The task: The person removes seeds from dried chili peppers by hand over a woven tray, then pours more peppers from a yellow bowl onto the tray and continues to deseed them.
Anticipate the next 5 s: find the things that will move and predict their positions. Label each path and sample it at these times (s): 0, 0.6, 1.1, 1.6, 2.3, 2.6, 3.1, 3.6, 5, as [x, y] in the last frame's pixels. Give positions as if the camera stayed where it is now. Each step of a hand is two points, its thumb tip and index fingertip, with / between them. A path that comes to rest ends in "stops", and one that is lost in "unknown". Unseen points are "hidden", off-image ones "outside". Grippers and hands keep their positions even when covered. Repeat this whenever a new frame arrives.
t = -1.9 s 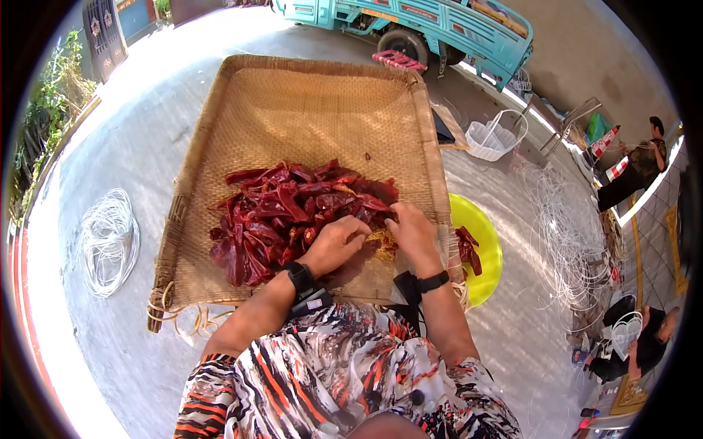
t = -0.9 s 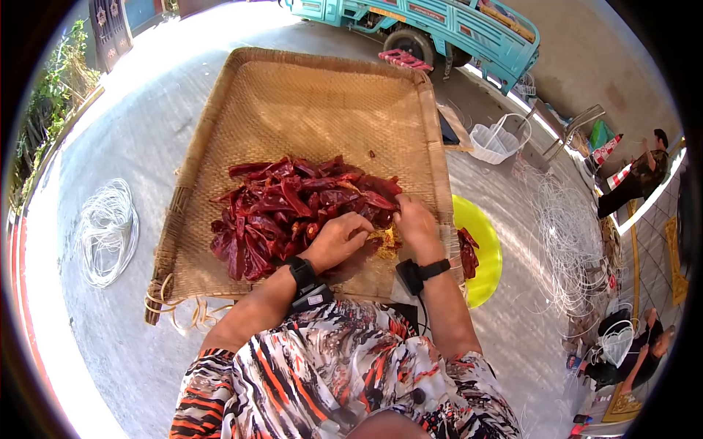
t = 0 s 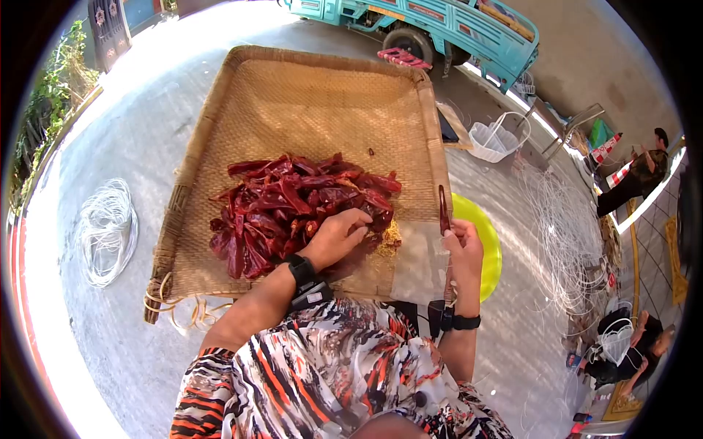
right hand: [445, 233]/[450, 222] [387, 229]/[381, 219] [397, 230]/[389, 214] [395, 229]/[398, 218] [366, 161]/[370, 148] [364, 174]/[366, 172] [378, 215]/[378, 202] [357, 213]/[362, 207] [372, 250]/[376, 235]

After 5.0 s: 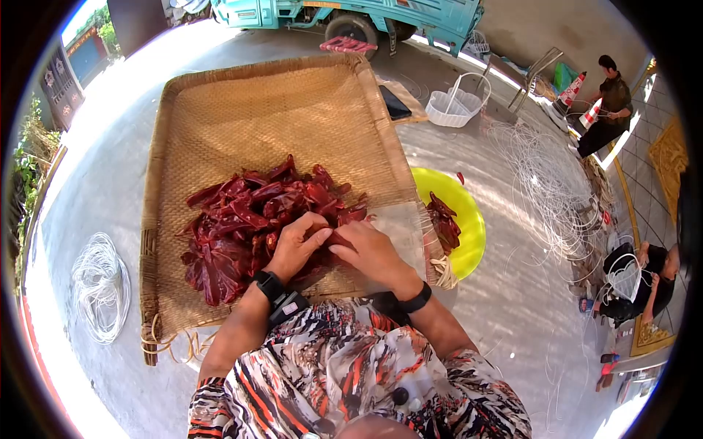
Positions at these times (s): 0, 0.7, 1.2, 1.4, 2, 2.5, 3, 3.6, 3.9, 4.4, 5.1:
tapered dried red chili: [338, 238] [424, 194] hidden hidden hidden hidden hidden hidden hidden hidden hidden
wide glossy red chili: hidden hidden [338, 233] [352, 237] [350, 231] [430, 188] hidden hidden hidden hidden hidden
short wrinkled red chili: hidden hidden hidden hidden hidden hidden [337, 244] [337, 244] [354, 237] [407, 198] hidden
pointed dried red chili: hidden hidden hidden hidden hidden [350, 219] [350, 219] [350, 219] [350, 219] [350, 219] [387, 203]
left hand: [329, 231]/[326, 224] [322, 222]/[324, 223] [336, 240]/[329, 216] [334, 248]/[335, 226] [334, 242]/[335, 226] [334, 246]/[333, 227] [322, 233]/[325, 223] [314, 221]/[318, 202] [323, 231]/[333, 219] [323, 228]/[325, 206] [325, 236]/[324, 216]
right hand: [336, 248]/[337, 233] [439, 199]/[452, 188] [356, 234]/[356, 224] [369, 232]/[366, 225] [373, 233]/[366, 224] [443, 205]/[447, 192] [356, 269]/[354, 257] [362, 268]/[360, 256] [353, 247]/[354, 231] [406, 206]/[413, 191] [396, 204]/[405, 188]

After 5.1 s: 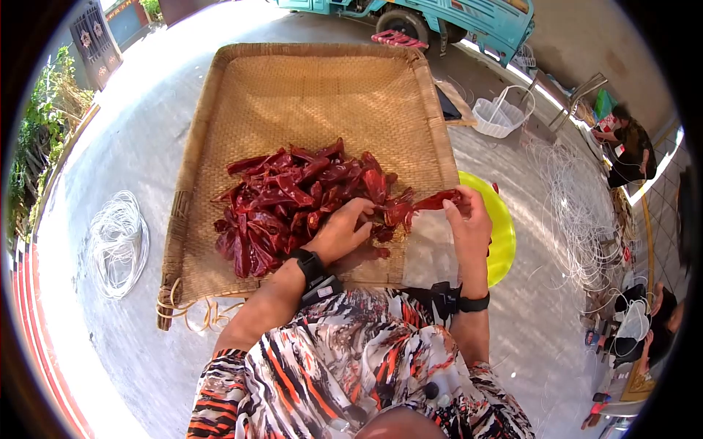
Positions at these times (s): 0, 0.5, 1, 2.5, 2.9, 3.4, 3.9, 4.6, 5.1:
broad dark red chili: hidden [380, 231] [383, 229] [472, 194] hidden hidden hidden hidden hidden
small orange-red chili piece: hidden hidden hidden [401, 222] [395, 227] [461, 193] hidden hidden hidden
crumpled red chili piece: hidden hidden hidden hidden hidden [396, 237] [394, 241] [387, 233] [378, 216]
left hand: [369, 223]/[371, 204] [356, 211]/[369, 196] [359, 209]/[369, 200] [379, 254]/[388, 237] [380, 238]/[379, 228] [363, 212]/[361, 187] [368, 219]/[374, 209] [379, 232]/[383, 216] [371, 223]/[368, 206]
right hand: [446, 203]/[456, 188] [376, 244]/[379, 230] [398, 234]/[398, 226] [468, 205]/[476, 201] [405, 231]/[397, 219] [465, 203]/[469, 186] [394, 247]/[399, 229] [389, 238]/[388, 224] [405, 222]/[408, 209]

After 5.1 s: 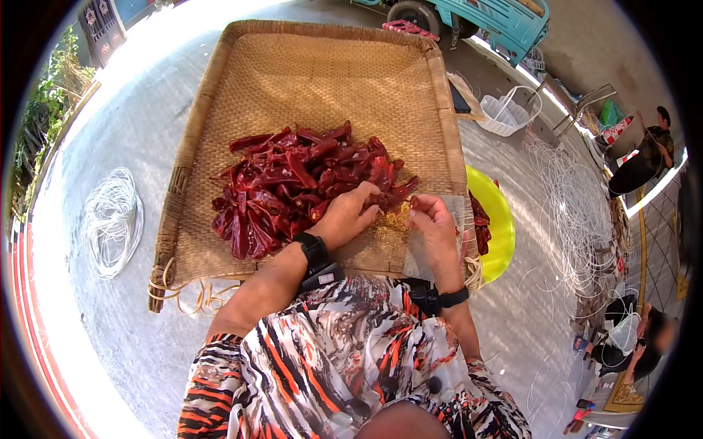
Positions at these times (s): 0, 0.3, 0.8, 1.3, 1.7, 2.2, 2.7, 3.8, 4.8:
crumpled red chili piece: [384, 202] [390, 206] [492, 208] hidden hidden hidden hidden hidden hidden
narrow dark red chili: [404, 189] [404, 189] [404, 189] [404, 189] [404, 189] [404, 189] [396, 195] [479, 187] hidden
bright red dried chili: [380, 171] [380, 171] [380, 171] [380, 171] [380, 171] [380, 171] [380, 171] [398, 191] [400, 191]
left hand: [377, 209]/[374, 192] [380, 216]/[382, 201] [374, 216]/[382, 202] [373, 211]/[377, 204] [375, 202]/[379, 187] [374, 203]/[377, 191] [375, 212]/[382, 195] [376, 212]/[378, 192] [380, 218]/[382, 207]
right hand: [410, 211]/[414, 198] [398, 212]/[402, 198] [487, 206]/[496, 193] [447, 230]/[451, 219] [433, 219]/[439, 202] [425, 218]/[421, 206] [415, 199]/[413, 179] [477, 193]/[487, 186] [420, 197]/[421, 178]

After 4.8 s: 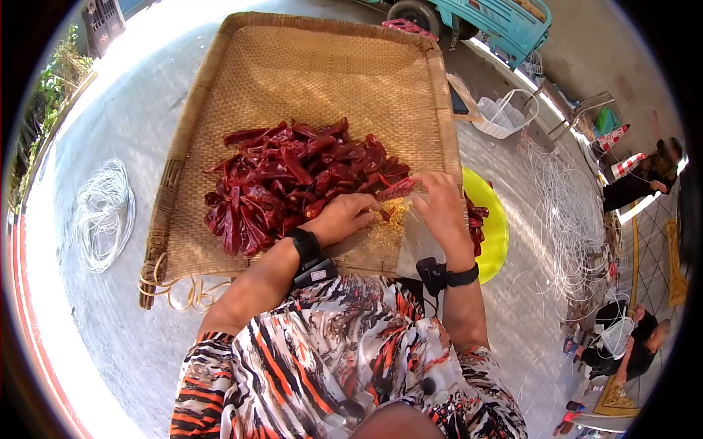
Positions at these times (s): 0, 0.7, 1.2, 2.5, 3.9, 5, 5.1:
broad split red chili: hidden [400, 198] [381, 241] [475, 188] hidden hidden hidden
flat dark red chili: hidden hidden [381, 196] [381, 196] [382, 212] hidden hidden
left hand: [374, 217]/[377, 206] [375, 208]/[375, 188] [377, 213]/[374, 210] [372, 211]/[377, 189] [375, 214]/[379, 204] stops
right hand: [416, 197]/[418, 177] [399, 205]/[402, 196] [380, 247]/[377, 236] [464, 198]/[476, 184] [393, 220]/[396, 211] [395, 223]/[395, 209] [409, 220]/[411, 204]

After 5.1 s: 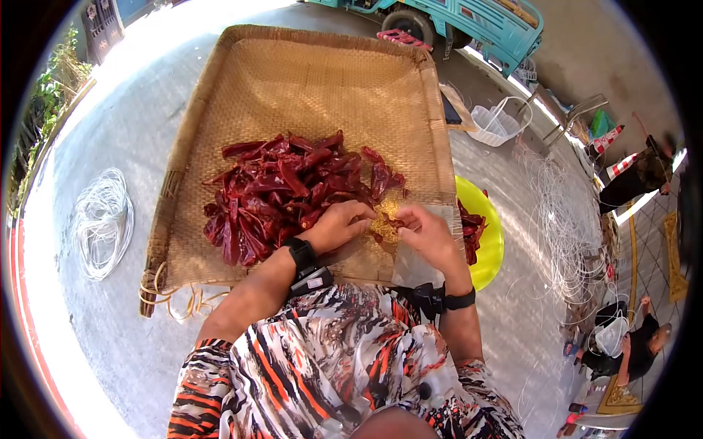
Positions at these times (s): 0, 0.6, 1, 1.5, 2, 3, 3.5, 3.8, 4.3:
small red chili tip: [398, 181] [402, 175] [430, 191] hidden hidden hidden hidden hidden hidden
wrinkled glossy red chili: [380, 180] [380, 180] [380, 180] [380, 180] [375, 203] hidden hidden hidden hidden
short dried red chili: [371, 155] [371, 155] [371, 155] [371, 155] [371, 155] [371, 155] [375, 156] [376, 158] [421, 217]
left hand: [368, 223]/[373, 214] [369, 225]/[370, 219] [370, 225]/[369, 218] [370, 223]/[370, 217] [372, 209]/[365, 188] [372, 219]/[373, 212] [373, 219]/[374, 212] [372, 219]/[374, 206] [370, 216]/[370, 211]
right hand: [403, 229]/[404, 214] [401, 184]/[403, 169] [437, 200]/[441, 194] [388, 193]/[404, 178] [389, 215]/[390, 204] [389, 182]/[383, 172] [385, 162]/[389, 150] [381, 166]/[387, 156] [427, 226]/[432, 215]

